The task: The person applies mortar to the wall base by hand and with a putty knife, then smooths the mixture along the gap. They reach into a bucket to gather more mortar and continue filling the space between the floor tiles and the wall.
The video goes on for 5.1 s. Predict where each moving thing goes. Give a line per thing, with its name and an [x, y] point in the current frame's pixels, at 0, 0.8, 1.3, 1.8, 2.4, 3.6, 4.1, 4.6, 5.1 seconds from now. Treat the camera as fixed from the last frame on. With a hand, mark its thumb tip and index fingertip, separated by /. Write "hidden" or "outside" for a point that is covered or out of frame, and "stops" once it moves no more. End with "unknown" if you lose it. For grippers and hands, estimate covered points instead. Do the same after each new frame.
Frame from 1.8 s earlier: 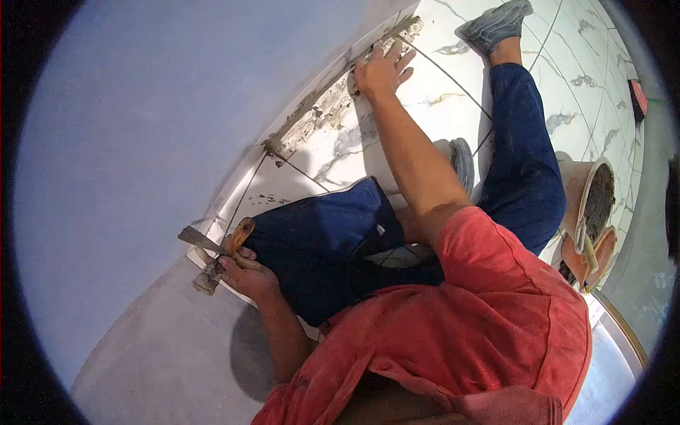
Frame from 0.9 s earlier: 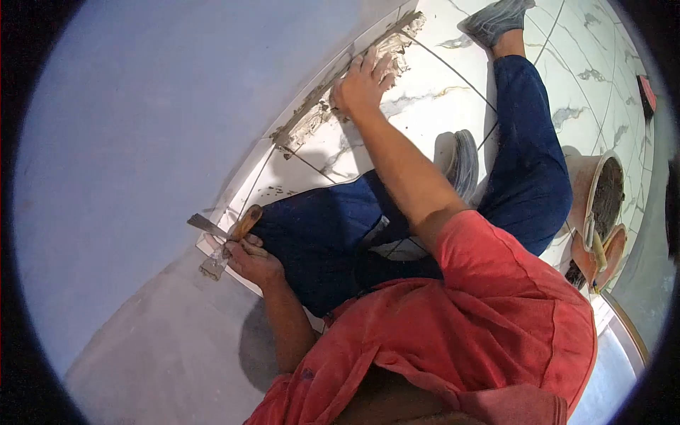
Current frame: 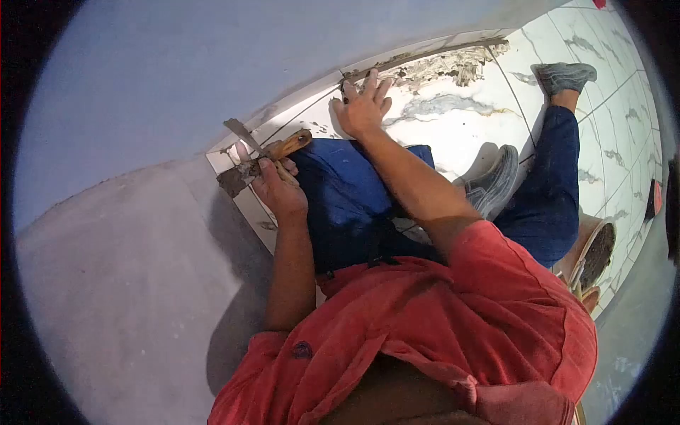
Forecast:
pair of wooden-handled putty knives: [258, 157] [260, 157] [262, 157] [260, 157] [266, 153] [263, 150] [270, 146] [265, 152] [262, 154]
left hand: [263, 159]/[245, 143] [262, 159]/[243, 145] [266, 159]/[244, 147] [265, 158]/[244, 150] [264, 157]/[279, 151] [269, 155]/[269, 146] [270, 148]/[280, 143] [263, 156]/[275, 146] [265, 158]/[260, 143]
right hand: [336, 104]/[352, 81] [344, 109]/[353, 84] [361, 106]/[368, 82] unknown

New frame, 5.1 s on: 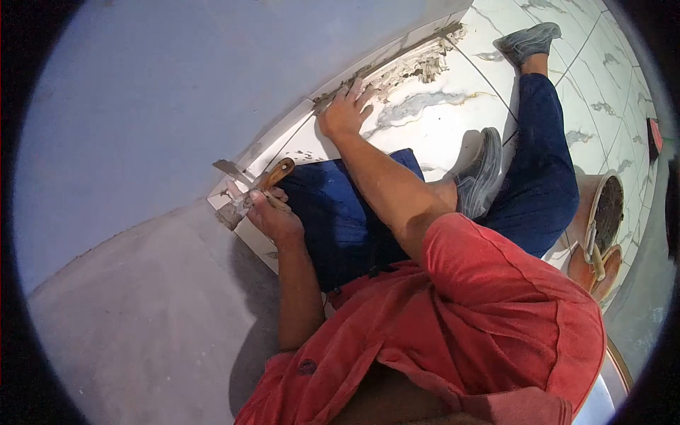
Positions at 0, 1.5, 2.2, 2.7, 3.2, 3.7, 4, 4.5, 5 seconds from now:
left hand: [253, 193]/[248, 180] [254, 187]/[267, 180] [256, 188]/[268, 184] [244, 177]/[262, 170] [247, 177]/[259, 168] [245, 187]/[256, 178] [247, 186]/[249, 176] [245, 185]/[258, 176] [244, 181]/[256, 175]
right hand: [330, 107]/[347, 89] [563, 105]/[555, 94] [625, 212]/[629, 200] [613, 224]/[614, 218] [581, 203]/[582, 201] [574, 211]/[577, 204] [573, 207]/[576, 201] [581, 201]/[582, 202] [584, 211]/[584, 213]

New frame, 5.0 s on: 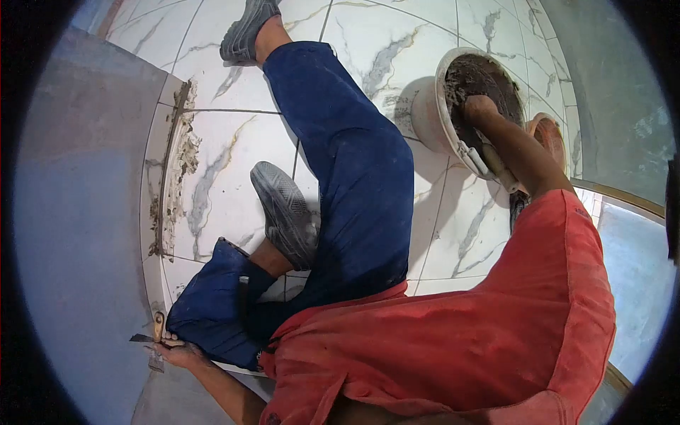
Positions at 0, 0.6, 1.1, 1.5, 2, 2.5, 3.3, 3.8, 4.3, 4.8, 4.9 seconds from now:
left hand: [154, 342]/[158, 332] [155, 343]/[154, 333] [156, 343]/[158, 333] [154, 341]/[159, 332] [154, 342]/[158, 333] [155, 342]/[160, 330] [159, 350]/[150, 344] [161, 351]/[155, 341] stops
right hand: [467, 113]/[469, 113] [472, 128]/[475, 126] [450, 96]/[453, 93] [462, 116]/[467, 110] [455, 110]/[456, 111] [449, 119]/[449, 110] [404, 37]/[400, 44] [168, 125]/[169, 129] [167, 158]/[174, 138] [165, 136]/[169, 125] [168, 133]/[169, 126]

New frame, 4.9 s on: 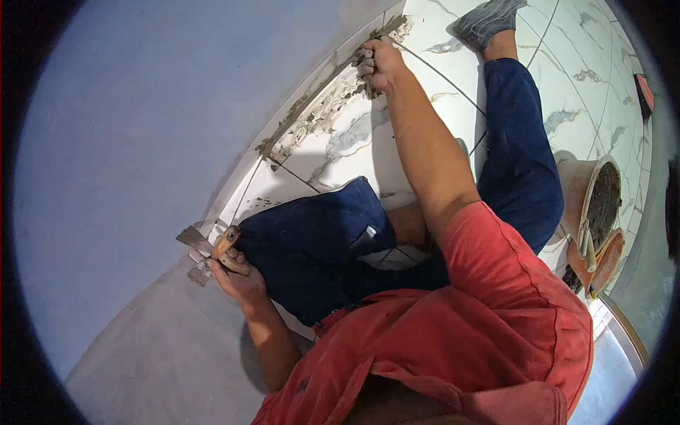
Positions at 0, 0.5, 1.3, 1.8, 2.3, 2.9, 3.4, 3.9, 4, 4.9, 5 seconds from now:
left hand: [209, 262]/[214, 244] [209, 260]/[217, 243] [209, 260]/[198, 244] stops
right hand: [365, 46]/[367, 41] [348, 74]/[367, 48] [330, 89]/[354, 69] [337, 95]/[367, 74] [309, 98]/[333, 81] [302, 117]/[319, 98] [304, 105]/[320, 92] [344, 74]/[355, 62] [339, 76]/[347, 69] [353, 58]/[350, 55] [343, 61]/[346, 56]

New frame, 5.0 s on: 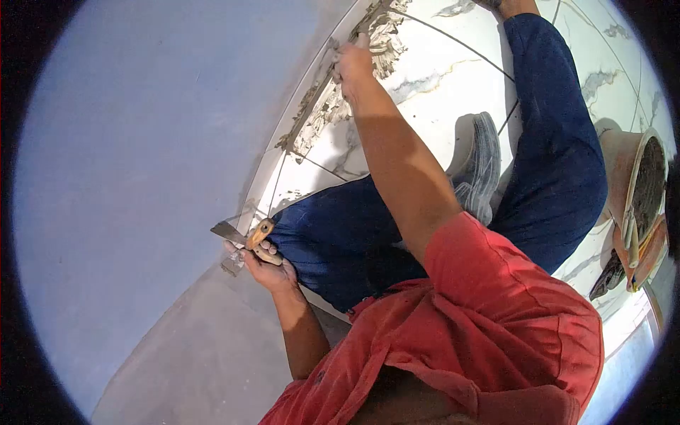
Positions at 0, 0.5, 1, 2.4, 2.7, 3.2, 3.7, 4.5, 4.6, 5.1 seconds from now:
left hand: [242, 253]/[232, 239] [242, 254]/[248, 240] [243, 252]/[231, 241] [242, 254]/[231, 240] [241, 254]/[231, 241] [241, 254]/[229, 242] [241, 256]/[233, 242] [240, 256]/[245, 238] stops
right hand: [346, 45]/[349, 39] [330, 92]/[344, 67] [355, 51]/[365, 38] [353, 56]/[368, 32] [313, 115]/[328, 85] [344, 80]/[330, 74] [339, 94]/[326, 99] [330, 93]/[338, 75] [330, 91]/[339, 71] [339, 89]/[342, 74]

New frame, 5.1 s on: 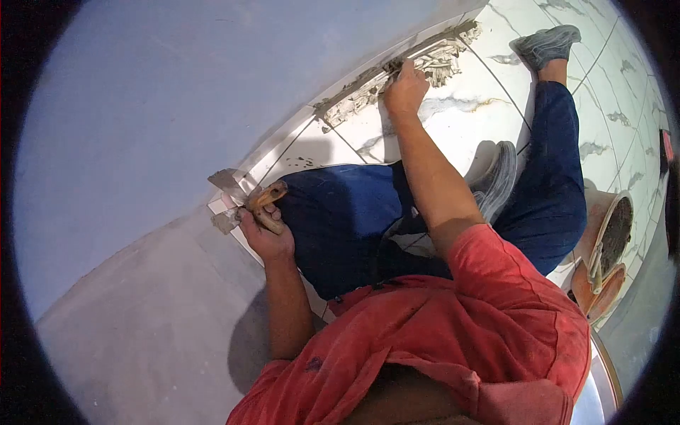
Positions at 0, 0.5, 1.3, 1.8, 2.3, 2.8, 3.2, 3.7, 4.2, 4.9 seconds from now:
pair of wooden-handled putty knives: [245, 205] [245, 206] [247, 203] [250, 202] [262, 202] [265, 202] [267, 201] [262, 201] [269, 203] [248, 219]
left hand: [238, 212]/[250, 193] [237, 215]/[248, 197] [243, 210]/[243, 189] [248, 210]/[233, 193] [253, 208]/[263, 191] [258, 206]/[262, 187] [258, 206]/[269, 191] [258, 206]/[253, 189] [262, 207]/[277, 189] [240, 221]/[256, 209]
right hand: [395, 79]/[405, 67] [376, 87]/[396, 68] [344, 92]/[367, 83] [339, 102]/[363, 84] [353, 100]/[375, 83] [389, 91]/[400, 68] [420, 58]/[426, 47] [416, 72]/[434, 54] [411, 71]/[422, 55] [435, 37]/[451, 25]

